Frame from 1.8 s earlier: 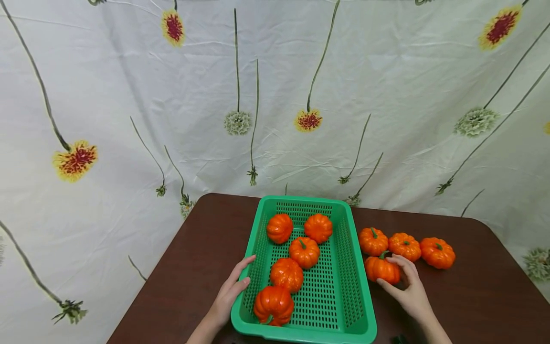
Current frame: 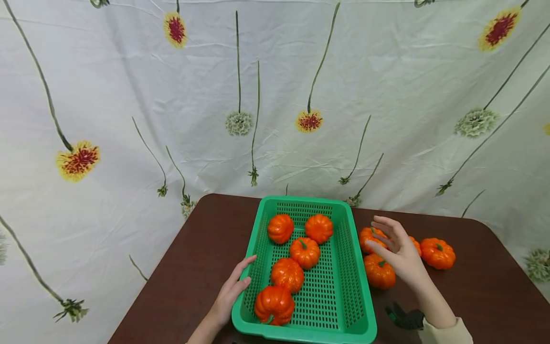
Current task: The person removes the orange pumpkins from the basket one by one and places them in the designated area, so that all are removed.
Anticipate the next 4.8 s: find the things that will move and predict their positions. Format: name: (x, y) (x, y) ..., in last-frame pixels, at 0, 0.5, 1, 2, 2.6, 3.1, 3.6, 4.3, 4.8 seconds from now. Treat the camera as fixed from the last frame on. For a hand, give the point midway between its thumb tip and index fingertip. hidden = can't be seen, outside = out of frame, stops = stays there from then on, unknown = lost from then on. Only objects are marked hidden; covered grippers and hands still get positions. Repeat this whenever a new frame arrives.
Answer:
small orange pumpkin: (287, 275) (287, 275) (287, 275) (287, 275) (287, 275) (288, 276) (290, 280) (294, 268) (310, 259)
right hand: (360, 229) (319, 229) (285, 242) (273, 262) (272, 273) (275, 279) (277, 282) (281, 262) (302, 252)

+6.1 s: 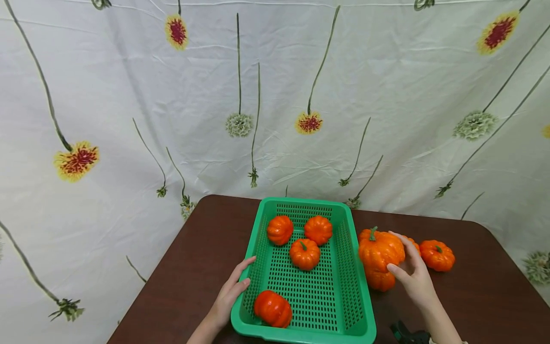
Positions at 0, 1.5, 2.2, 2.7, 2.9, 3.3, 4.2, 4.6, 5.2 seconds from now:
small orange pumpkin: (382, 251) (420, 277) (415, 281) stops
right hand: (377, 246) (410, 274) (407, 279) (408, 278) (408, 277) (415, 269) (375, 231) (339, 230) (299, 238)

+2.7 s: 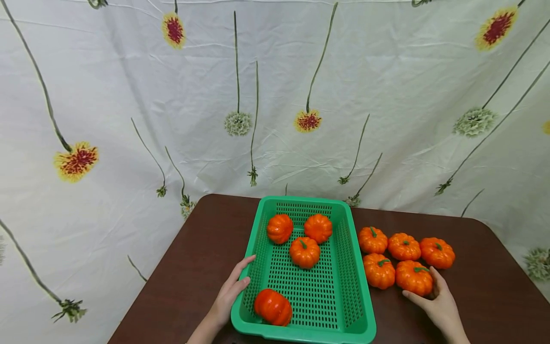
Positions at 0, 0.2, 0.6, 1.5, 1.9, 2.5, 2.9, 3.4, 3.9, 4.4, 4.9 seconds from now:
right hand: (408, 276) (408, 275) (415, 267) (375, 229) (338, 229) (298, 237) (278, 250) (266, 263) (259, 278) (257, 290) (257, 298)

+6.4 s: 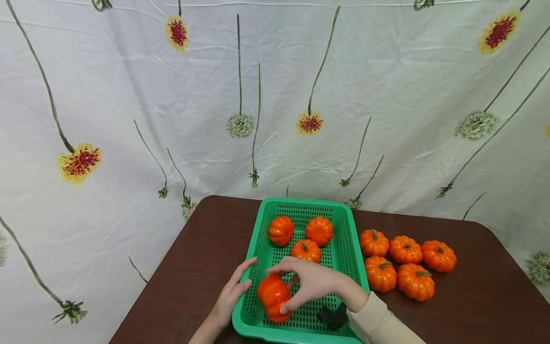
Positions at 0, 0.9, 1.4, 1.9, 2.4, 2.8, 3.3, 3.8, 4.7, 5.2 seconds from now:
small orange pumpkin: (275, 298) (314, 251) (347, 244) (372, 246) (399, 247) (419, 250) (434, 256) (451, 269) (455, 281) (453, 284)
right hand: (262, 288) (311, 244) (345, 238) (368, 243) (395, 245) (414, 251) (428, 258) (438, 267) (447, 278) (447, 284)

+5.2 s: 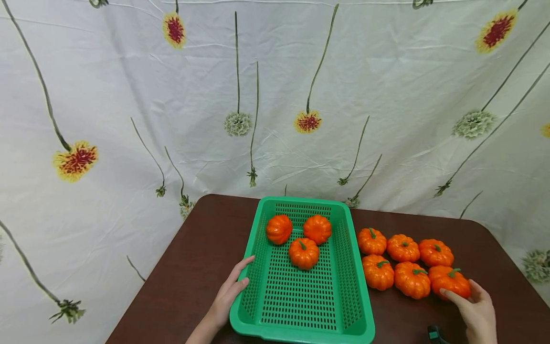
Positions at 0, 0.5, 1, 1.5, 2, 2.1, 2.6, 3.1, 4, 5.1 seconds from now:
right hand: (444, 282) (446, 280) (452, 267) (430, 248) (391, 220) (381, 216) (334, 210) (305, 216) (292, 229) (284, 242)

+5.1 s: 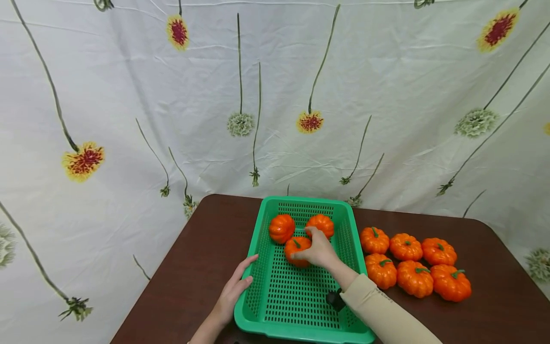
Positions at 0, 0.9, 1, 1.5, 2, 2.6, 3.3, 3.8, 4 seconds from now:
small orange pumpkin: (299, 251) (284, 258) (282, 259) (280, 262) (283, 249) (300, 226) (343, 216) (379, 230) (387, 238)
right hand: (287, 241) (280, 255) (277, 257) (273, 260) (277, 245) (295, 223) (341, 215) (378, 227) (387, 235)

